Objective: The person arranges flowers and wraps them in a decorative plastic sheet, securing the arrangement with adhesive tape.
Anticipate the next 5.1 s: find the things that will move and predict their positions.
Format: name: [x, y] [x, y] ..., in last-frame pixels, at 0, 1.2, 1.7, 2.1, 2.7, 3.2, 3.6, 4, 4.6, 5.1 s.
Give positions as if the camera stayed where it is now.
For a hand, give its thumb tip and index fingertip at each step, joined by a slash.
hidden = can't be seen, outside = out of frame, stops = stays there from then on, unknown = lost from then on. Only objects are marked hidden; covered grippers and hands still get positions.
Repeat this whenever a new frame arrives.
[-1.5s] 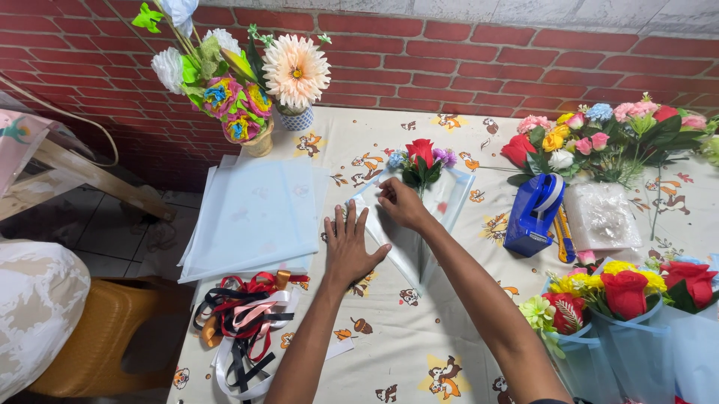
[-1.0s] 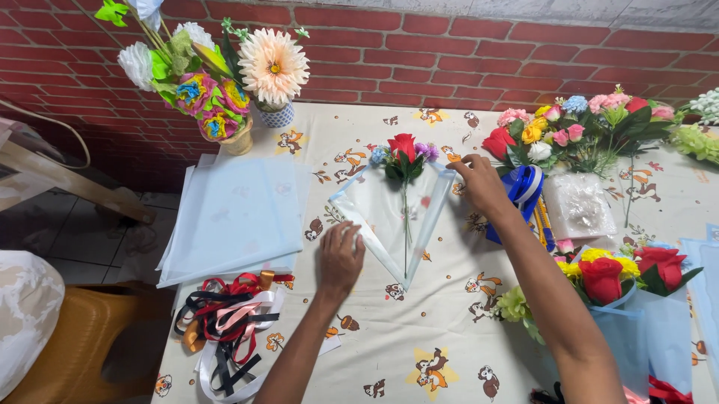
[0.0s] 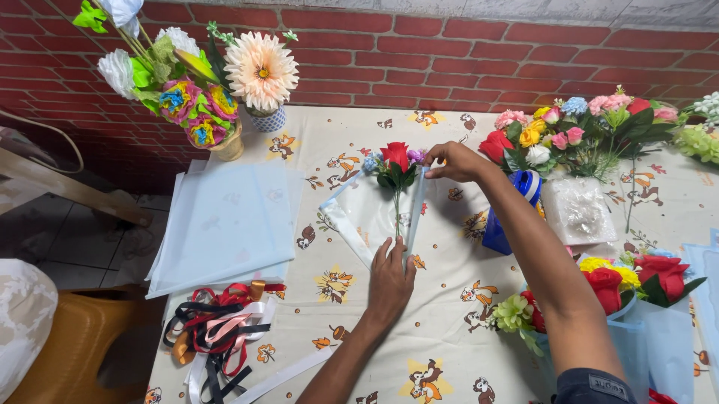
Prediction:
left hand: [412, 256]/[407, 248] [397, 284]/[392, 279] [392, 283]/[380, 278] [391, 285]/[380, 280] [393, 291]/[386, 289] [395, 307]/[393, 292] [392, 313]/[395, 294] [398, 309]/[397, 286] [403, 315]/[392, 286] [402, 314]/[392, 284]
right hand: [425, 175]/[427, 168] [408, 173]/[414, 169] [403, 175]/[409, 163] [405, 172]/[411, 162] [404, 166]/[408, 160] [404, 164]/[408, 159] [395, 165]/[406, 157] [391, 168]/[406, 157] [413, 143]/[416, 148] [415, 160]/[412, 156]

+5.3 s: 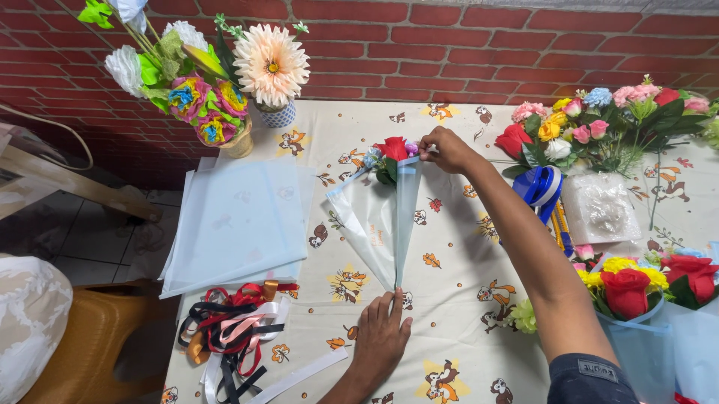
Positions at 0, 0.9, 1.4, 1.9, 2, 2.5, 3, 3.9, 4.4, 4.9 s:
translucent blue-edged plastic wrapping sheet: [382, 218] [383, 218] [384, 222] [385, 224] [386, 224] [399, 215] stops
left hand: [408, 320]/[399, 290] [409, 322]/[399, 290] [412, 323]/[401, 293] [392, 293]/[376, 277] [395, 292]/[377, 276] [400, 292]/[391, 275] [399, 298]/[389, 275] [404, 303]/[410, 290] [403, 305]/[407, 288] [405, 306]/[403, 291]
right hand: [422, 158]/[423, 156] [417, 214]/[419, 211] [404, 285]/[401, 273] [405, 285]/[403, 273] [406, 285]/[404, 273] [406, 286]/[404, 274] [404, 285]/[402, 273] [405, 284]/[406, 266] [409, 282]/[400, 268] [406, 276]/[402, 270]

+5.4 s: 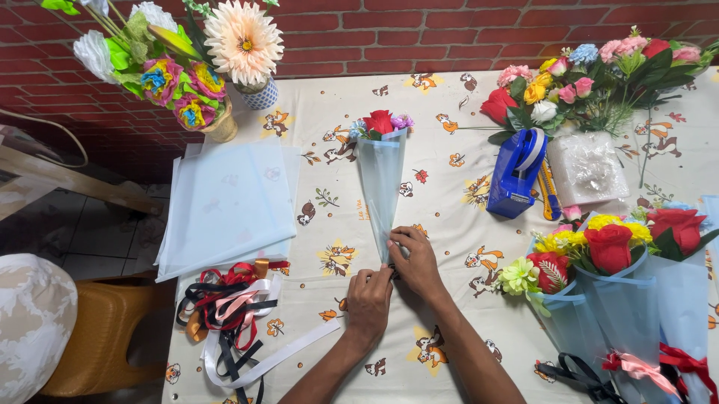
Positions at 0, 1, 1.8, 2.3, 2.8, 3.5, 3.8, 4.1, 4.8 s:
translucent blue-edged plastic wrapping sheet: [381, 184] [381, 186] [380, 186] [382, 189] [382, 191] [383, 190] [383, 190] [382, 194] [382, 204]
left hand: [387, 277]/[389, 269] [391, 268]/[383, 261] [385, 269]/[378, 265] [392, 274]/[386, 268] [393, 271]/[391, 273] [396, 270]/[397, 277] [397, 267]/[398, 274] [383, 258]/[383, 266] [385, 185]/[391, 147]
right hand: [391, 242]/[387, 236] [389, 242]/[394, 224] [385, 244]/[393, 224] [391, 248]/[401, 230] [391, 251]/[404, 233] [393, 249]/[405, 232] [391, 253]/[405, 234] [393, 255]/[406, 236] [384, 262]/[398, 239]

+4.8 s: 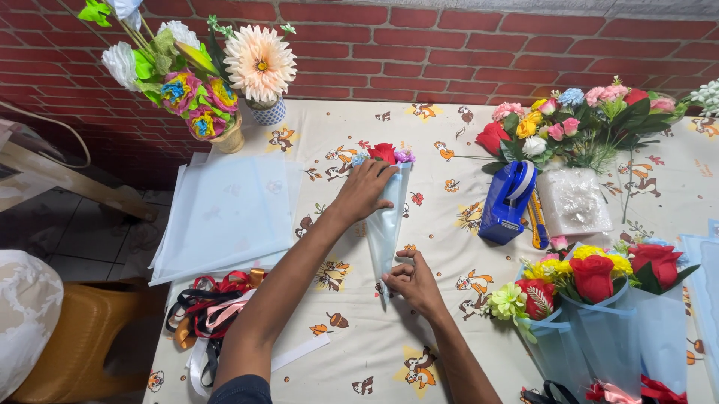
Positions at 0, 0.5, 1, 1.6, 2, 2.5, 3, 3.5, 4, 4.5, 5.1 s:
translucent blue-edged plastic wrapping sheet: [385, 222] [389, 211] [389, 203] [388, 197] [393, 196] [387, 205] [387, 198] [384, 202] [380, 206] [378, 200] [375, 203]
red rose bunch with small blue and purple flowers: [383, 154] [384, 147] [366, 150] [356, 147] [363, 143] [352, 155] [351, 149] [345, 156] [337, 163] [334, 159] [327, 161]
left hand: [389, 205]/[397, 169] [389, 196]/[387, 163] [375, 191]/[364, 172] [375, 193]/[368, 184] [383, 191]/[373, 180] [374, 192]/[370, 180] [375, 187]/[369, 186] [371, 194]/[363, 188] [364, 202]/[362, 194] [367, 193]/[357, 196] [362, 182]/[350, 192]
right hand: [384, 278]/[398, 258] [394, 277]/[409, 255] [417, 270]/[427, 250] [424, 265]/[433, 246] [424, 263]/[432, 246] [424, 266]/[431, 247] [424, 264]/[427, 250] [431, 260]/[429, 250] [431, 259]/[429, 251] [431, 256]/[429, 247] [437, 257]/[436, 247]

